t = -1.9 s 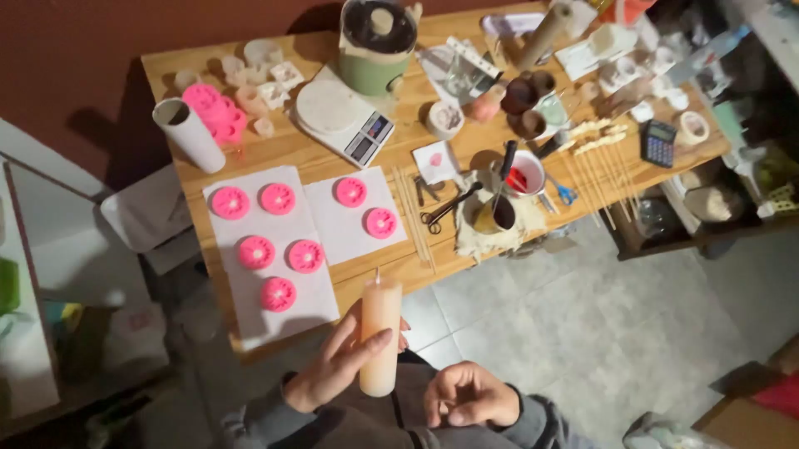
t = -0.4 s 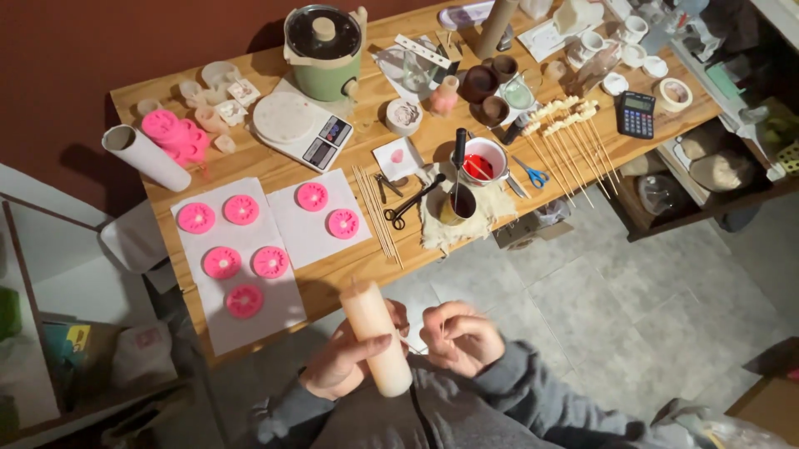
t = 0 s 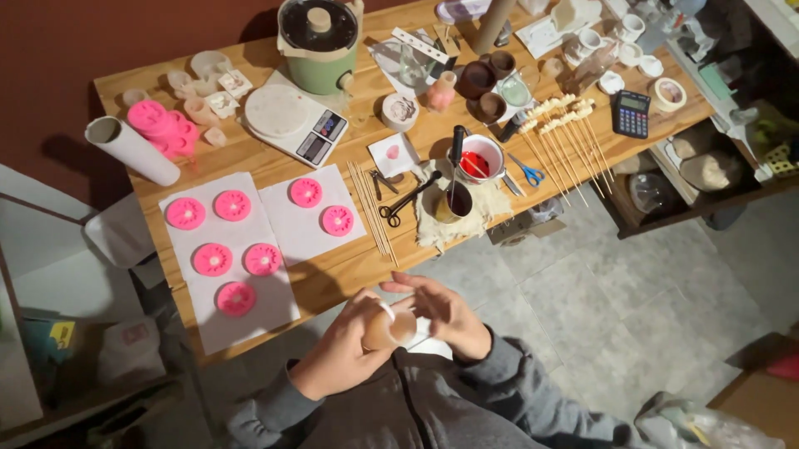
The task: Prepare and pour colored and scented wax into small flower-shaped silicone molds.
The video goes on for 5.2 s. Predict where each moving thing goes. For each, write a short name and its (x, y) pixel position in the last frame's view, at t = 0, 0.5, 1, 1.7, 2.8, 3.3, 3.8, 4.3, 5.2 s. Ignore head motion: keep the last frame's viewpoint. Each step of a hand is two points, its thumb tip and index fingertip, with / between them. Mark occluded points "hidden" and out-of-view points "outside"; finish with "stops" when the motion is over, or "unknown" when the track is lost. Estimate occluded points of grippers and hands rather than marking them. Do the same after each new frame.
cream pillar candle: (388, 329) (389, 329) (382, 337) (379, 336) (372, 321) (389, 310) (396, 296) (410, 287) (401, 255)
left hand: (395, 342)/(397, 312) (390, 355)/(387, 326) (394, 365)/(401, 315) (376, 337)/(387, 317) (368, 327)/(378, 289) (397, 317)/(393, 269) (376, 277)/(373, 254) (399, 281)/(392, 265) (354, 224)/(360, 216)
right hand: (429, 330)/(395, 276) (407, 328)/(391, 305) (390, 310)/(390, 259) (402, 329)/(406, 323) (393, 358)/(389, 331) (397, 361)/(396, 330) (407, 350)/(410, 315) (417, 341)/(419, 301) (452, 310)/(456, 291)

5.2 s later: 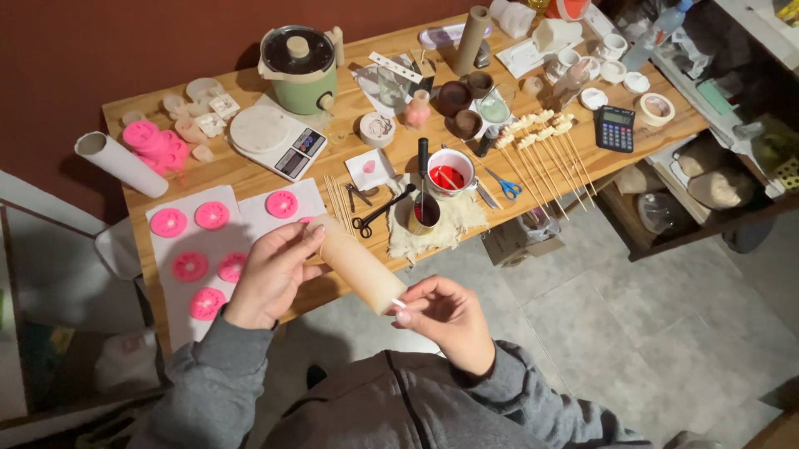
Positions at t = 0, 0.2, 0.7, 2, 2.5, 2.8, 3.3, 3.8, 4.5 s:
cream pillar candle: (357, 266) (361, 267) (345, 235) (279, 146) (111, 208) (86, 238) (94, 241) (118, 218) (268, 181)
round pink flower mold: (306, 222) (306, 222) (306, 222) (306, 222) (319, 243) (301, 253) (295, 279) stops
round pink flower mold: (281, 203) (281, 203) (281, 203) (281, 203) (281, 203) (281, 203) (291, 211) (277, 231) (273, 256)
left hand: (314, 236)/(324, 229) (317, 244)/(323, 229) (316, 222)/(314, 214) (279, 172)/(271, 165) (131, 249)/(112, 239) (113, 283)/(95, 272) (116, 287)/(102, 275) (146, 261)/(136, 247) (291, 208)/(283, 193)
right hand: (402, 321)/(407, 302) (410, 308)/(412, 300) (399, 285)/(402, 276) (467, 200)/(461, 187) (303, 251)/(307, 214) (276, 252)/(279, 214) (259, 208)/(267, 179) (238, 219)/(250, 181) (330, 235)/(337, 209)

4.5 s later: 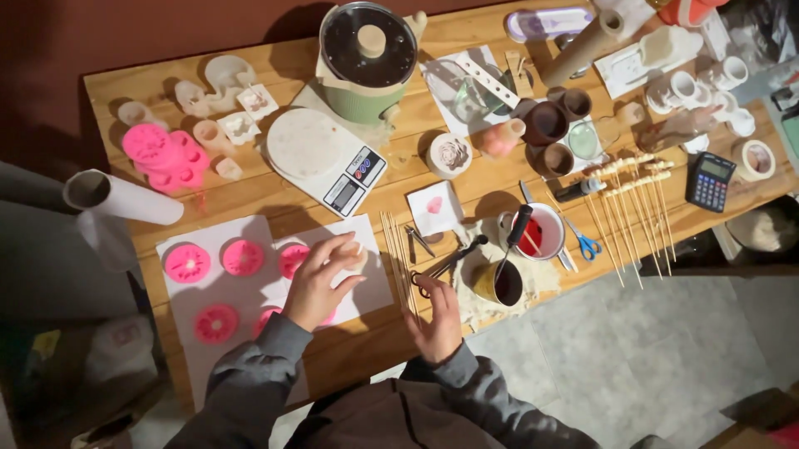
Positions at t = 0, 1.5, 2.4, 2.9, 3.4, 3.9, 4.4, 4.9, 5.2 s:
cream pillar candle: (348, 256) (511, 285) stops
black probe thermometer: (518, 228) (547, 235) (615, 271) (634, 298) (650, 325) (643, 335) (640, 337) (642, 338) (647, 338)
small metal pouring can: (499, 282) (499, 282) (499, 282) (532, 289) (544, 293) (554, 292) (565, 293) (571, 293) (579, 296)
left hand: (363, 275)/(357, 260) (535, 362)/(524, 341) (556, 357)/(538, 320) (563, 320)/(542, 254) (559, 314)/(555, 259) (561, 315)/(559, 259) (563, 310)/(561, 261) (566, 314)/(559, 262) (575, 311)/(559, 260)
right hand: (404, 308)/(416, 279) (554, 248)/(564, 243) (634, 291)/(619, 270) (642, 309)/(635, 295) (658, 335)/(654, 317) (648, 342)/(649, 325) (648, 346)/(648, 327) (649, 345)/(650, 327) (656, 346)/(654, 322)

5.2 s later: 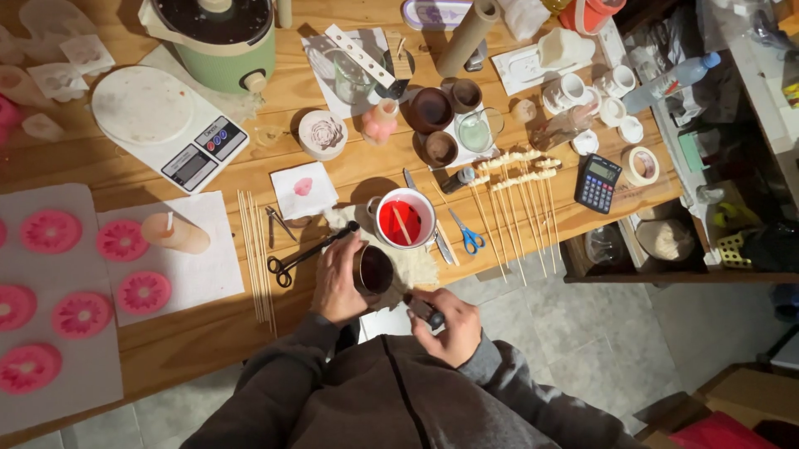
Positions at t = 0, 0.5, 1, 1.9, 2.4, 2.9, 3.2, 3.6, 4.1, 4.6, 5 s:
black probe thermometer: (423, 311) (438, 317) (453, 307) (451, 250) (450, 248) (453, 250) (451, 250) (459, 270) (463, 268) (460, 267) (446, 246)
white enamel pot of red wax: (403, 220) (403, 220) (403, 220) (403, 220) (403, 220) (403, 220) (403, 220) (417, 232) (420, 232) (414, 231) (395, 232)
wooden stirring stick: (401, 223) (401, 223) (401, 223) (393, 249) (381, 239) (370, 229) (369, 238) (384, 237) (388, 240) (383, 241) (368, 240)
left hand: (386, 287)/(356, 232) (377, 300)/(352, 233) (341, 276)/(327, 240) (391, 262)/(388, 251) (393, 265)/(388, 255) (361, 229)/(360, 223) (359, 221)/(349, 221) (369, 222)/(360, 221) (372, 227)/(363, 226) (366, 226)/(357, 224) (353, 226)/(345, 224)
right hand: (416, 317)/(414, 293) (430, 323)/(429, 303) (439, 314)/(440, 294) (435, 249)/(445, 239) (435, 248)/(443, 237) (437, 250)/(443, 238) (435, 250)/(441, 237) (446, 273)/(452, 262) (450, 270)/(455, 260) (446, 270)/(452, 259) (431, 249)/(436, 237)

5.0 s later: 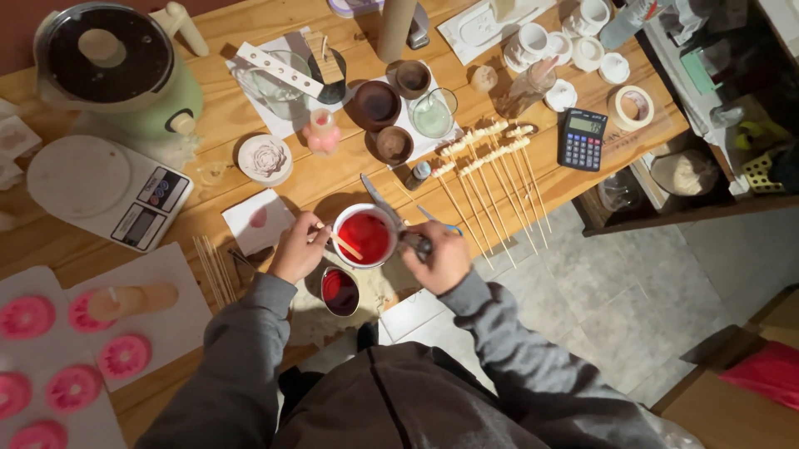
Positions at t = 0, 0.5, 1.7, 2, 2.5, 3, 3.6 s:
black probe thermometer: (418, 243) (424, 259) (422, 276) (400, 269) (400, 273) hidden hidden
left hand: (331, 230)/(323, 229) (344, 232)/(335, 233) (338, 227)/(331, 228) (334, 226)/(327, 224) (337, 231)/(330, 231) (375, 251)/(365, 250) (290, 259)/(288, 251)
right hand: (406, 247)/(410, 233) (409, 265)/(416, 252) (408, 285)/(411, 263) (394, 275)/(397, 259) (412, 270)/(421, 252) (368, 253)/(373, 243) (394, 261)/(399, 261)

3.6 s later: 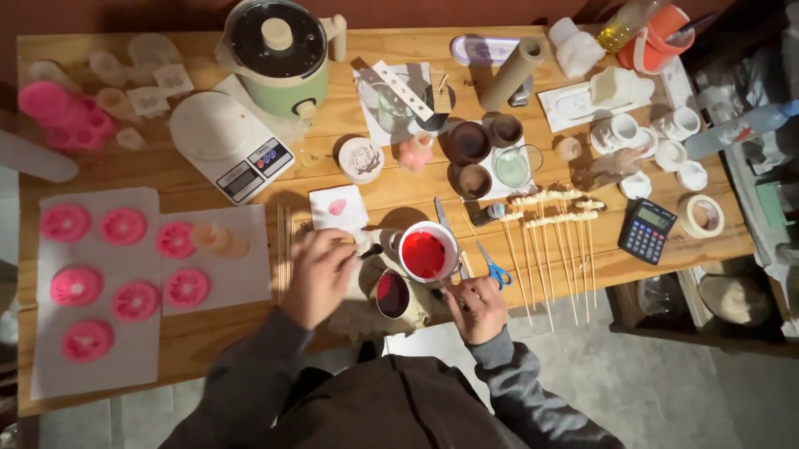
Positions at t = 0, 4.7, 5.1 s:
left hand: (357, 259)/(358, 251) outside outside

